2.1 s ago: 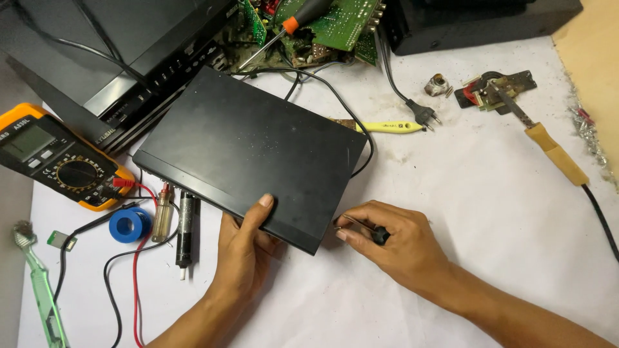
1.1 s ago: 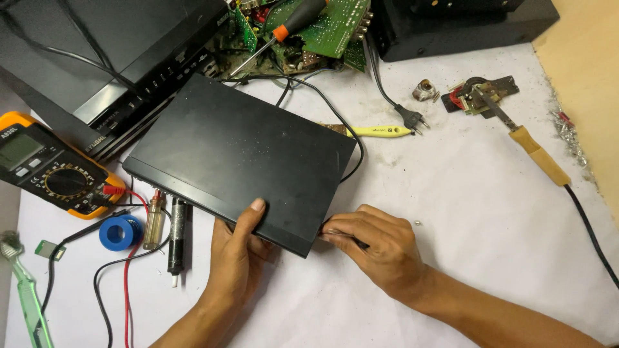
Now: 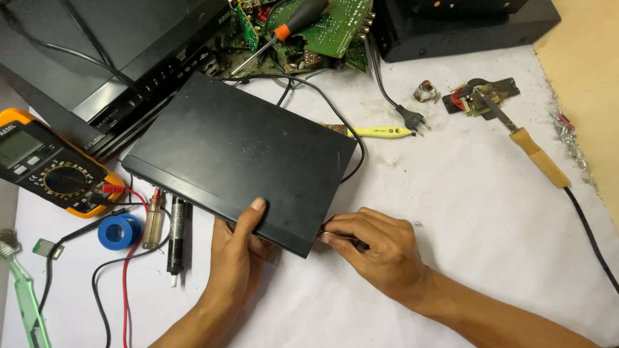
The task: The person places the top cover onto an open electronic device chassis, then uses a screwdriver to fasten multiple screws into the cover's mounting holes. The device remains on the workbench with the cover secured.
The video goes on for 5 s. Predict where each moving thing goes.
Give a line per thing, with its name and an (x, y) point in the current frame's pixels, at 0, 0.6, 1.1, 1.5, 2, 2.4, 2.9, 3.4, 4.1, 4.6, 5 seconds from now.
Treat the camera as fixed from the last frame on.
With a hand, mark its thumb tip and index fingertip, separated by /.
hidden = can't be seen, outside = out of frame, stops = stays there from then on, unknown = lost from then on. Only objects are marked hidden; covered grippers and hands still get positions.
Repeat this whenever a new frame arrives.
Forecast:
black-handled screwdriver: (354, 241) (362, 231) (362, 248) (361, 247) (360, 247) (358, 248) (360, 246) (359, 247) (359, 248) (359, 247) (364, 239)
left hand: (261, 200)/(259, 216) (260, 200)/(261, 203) (259, 201)/(252, 191) (260, 200)/(254, 198) (258, 199)/(253, 194) (259, 200)/(257, 203) (260, 198)/(253, 201) (260, 199)/(255, 200) (260, 199)/(258, 198) (259, 198)/(255, 199) (258, 198)/(259, 203)
right hand: (322, 233)/(330, 229) (337, 229)/(333, 219) (364, 251)/(341, 228) (359, 248)/(337, 228) (356, 249)/(337, 228) (354, 250)/(334, 226) (356, 247)/(337, 226) (356, 247)/(336, 227) (356, 246)/(335, 227) (353, 254)/(340, 220) (369, 228)/(353, 226)

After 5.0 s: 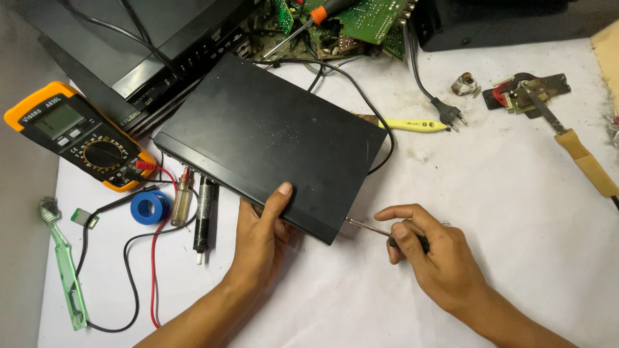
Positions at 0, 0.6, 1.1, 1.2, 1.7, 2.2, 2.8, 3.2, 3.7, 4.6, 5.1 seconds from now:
black-handled screwdriver: (390, 235) (385, 237) (383, 240) (386, 239) (384, 238) (380, 241) (385, 234) (384, 237) (380, 242) (374, 245) (395, 275)
left hand: (286, 186)/(285, 191) (285, 187)/(279, 195) (284, 188)/(277, 175) (283, 188)/(277, 181) (282, 187)/(274, 180) (283, 187)/(274, 173) (283, 188)/(276, 178) (283, 188)/(274, 179) (284, 190)/(274, 176) (285, 190)/(274, 179) (277, 198)/(265, 173)
right hand: (396, 224)/(379, 221) (391, 239)/(371, 221) (396, 226)/(369, 232) (381, 251)/(383, 236) (378, 251)/(382, 234) (384, 232)/(371, 235) (383, 236)/(378, 231) (391, 218)/(371, 231) (388, 222)/(359, 237) (362, 250)/(356, 221) (382, 279)/(363, 283)

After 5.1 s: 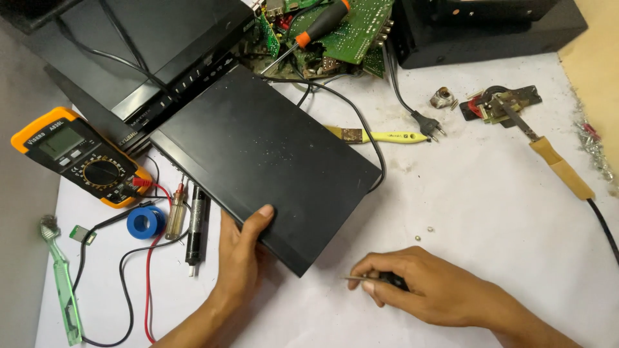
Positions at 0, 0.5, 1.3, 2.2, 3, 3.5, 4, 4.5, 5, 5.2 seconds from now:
black DVD player: (264, 166) (211, 159) (130, 178) (275, 182) (294, 131) (281, 160) (284, 167) stops
black-handled screwdriver: (379, 279) (444, 228) (382, 268) (391, 228) (399, 178) (439, 200) (461, 225) (465, 187) (440, 169) (434, 169)
small silver screw: (429, 229) (429, 229) (429, 229) (429, 229) (429, 229) (429, 229) (432, 231) (417, 199) (393, 159) (389, 160)
left hand: (264, 209)/(254, 186) (142, 204)/(175, 175) (33, 179)/(89, 128) (265, 124)/(278, 96) (299, 197)/(296, 204) (287, 203)/(286, 224) (277, 205)/(287, 206) (285, 207)/(288, 221) (283, 204)/(293, 215) (283, 204)/(288, 220)
right hand: (366, 284)/(349, 289) (418, 222)/(415, 230) (371, 269)/(356, 252) (364, 234)/(359, 208) (373, 174)/(374, 171) (409, 209)/(395, 199) (444, 237)/(435, 233) (430, 195)/(428, 195) (407, 165)/(402, 153) (399, 165)/(405, 155)

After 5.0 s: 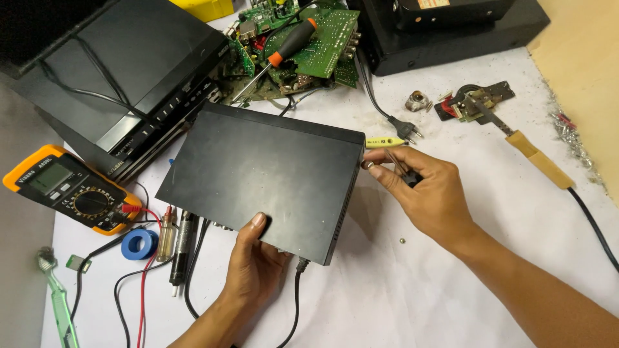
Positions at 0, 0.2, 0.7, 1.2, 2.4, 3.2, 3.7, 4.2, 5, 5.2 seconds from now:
black-handled screwdriver: (404, 170) (400, 171) (395, 170) (395, 167) (384, 176) (398, 175) (396, 175) (401, 172) stops
left hand: (262, 216)/(274, 226) (262, 216)/(268, 231) (264, 216)/(285, 216) (268, 216)/(268, 255) (269, 214)/(268, 259) (268, 213)/(262, 261) (269, 213)/(261, 258) (270, 213)/(270, 261) stops
right hand: (373, 170)/(368, 158) (366, 170)/(371, 159) (362, 167)/(367, 161) (361, 167)/(369, 160) (367, 167)/(370, 166) (397, 172)/(386, 165) (393, 173)/(383, 166) (390, 175)/(385, 160) (402, 169)/(398, 162) (398, 169)/(409, 162)

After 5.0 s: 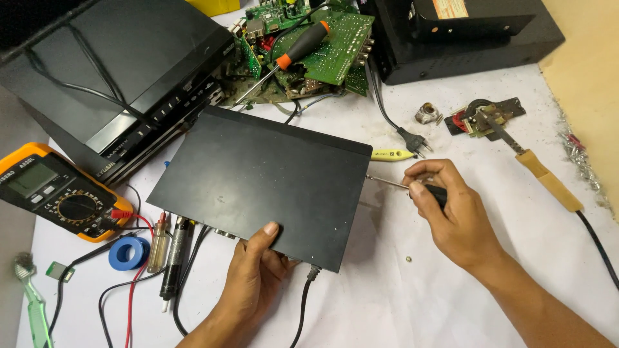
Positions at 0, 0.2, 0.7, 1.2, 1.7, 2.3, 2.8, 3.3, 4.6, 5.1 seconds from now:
black-handled screwdriver: (411, 189) (414, 185) (408, 190) (410, 188) (409, 188) (406, 187) (408, 188) (403, 191) (417, 197) (415, 249)
left hand: (273, 226)/(274, 278) (272, 225)/(272, 280) (273, 225)/(270, 279) (274, 225)/(275, 280) (273, 226)/(272, 280) (272, 225)/(271, 279) (273, 226)/(273, 281) (272, 225)/(270, 280) (274, 226)/(284, 255) (267, 220)/(292, 219)
right hand: (414, 186)/(409, 177) (410, 185)/(421, 178) (401, 190)/(407, 183) (413, 176)/(411, 168) (419, 171)/(406, 170) (408, 187)/(402, 171) (407, 194)/(407, 181) (405, 192)/(394, 178) (411, 191)/(407, 214) (407, 264)/(413, 257)

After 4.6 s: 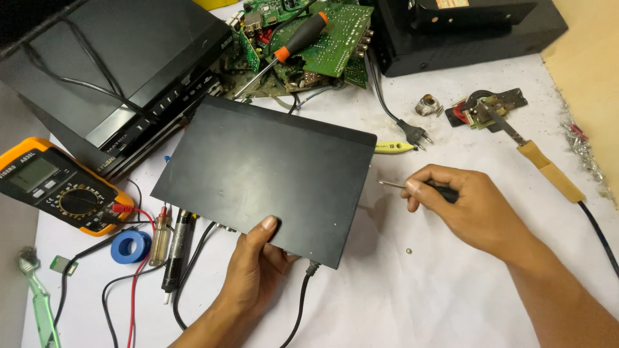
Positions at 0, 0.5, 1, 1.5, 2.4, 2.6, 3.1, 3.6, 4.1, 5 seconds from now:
black DVD player: (267, 179) (253, 174) stops
black-handled screwdriver: (418, 189) (416, 242) (406, 220) (383, 220) (383, 222) (382, 224) (378, 238) (375, 239) (378, 226) (383, 229)
small silver screw: (408, 250) (406, 250) (370, 232) (346, 226) stops
left hand: (274, 219)/(284, 247) (267, 213)/(292, 212) (267, 211)/(291, 202) (269, 208)/(293, 200) (269, 207)/(296, 201) stops
right hand: (411, 183)/(407, 206) (408, 256)/(414, 249) (374, 235)/(371, 231) (351, 229)/(349, 224) (347, 230)/(355, 220) (346, 229)/(349, 220) (347, 230)/(350, 222) (345, 231)/(350, 222) (356, 237)/(355, 216) (383, 227)/(367, 218)

